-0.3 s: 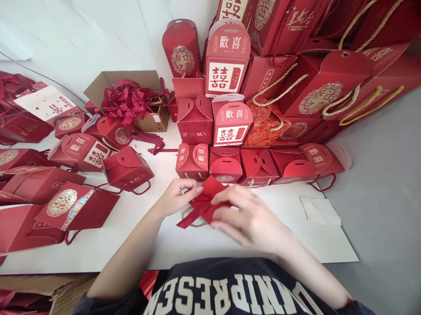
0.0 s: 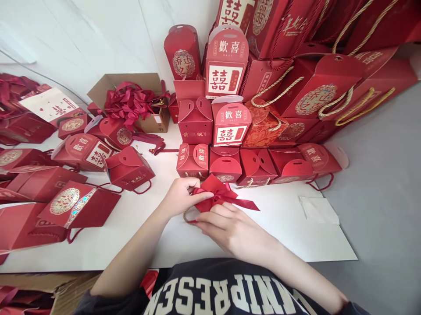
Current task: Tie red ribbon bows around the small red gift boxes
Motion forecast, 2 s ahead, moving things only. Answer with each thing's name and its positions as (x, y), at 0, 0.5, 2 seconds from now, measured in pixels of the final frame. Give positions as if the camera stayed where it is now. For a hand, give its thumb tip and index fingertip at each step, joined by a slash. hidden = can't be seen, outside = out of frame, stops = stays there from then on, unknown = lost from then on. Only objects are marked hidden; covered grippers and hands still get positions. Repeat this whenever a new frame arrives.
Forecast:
left hand: (212, 194)/(192, 196) (216, 194)/(192, 195) (214, 206)/(189, 198)
right hand: (206, 231)/(195, 225) (242, 209)/(231, 206) (221, 194)/(234, 199)

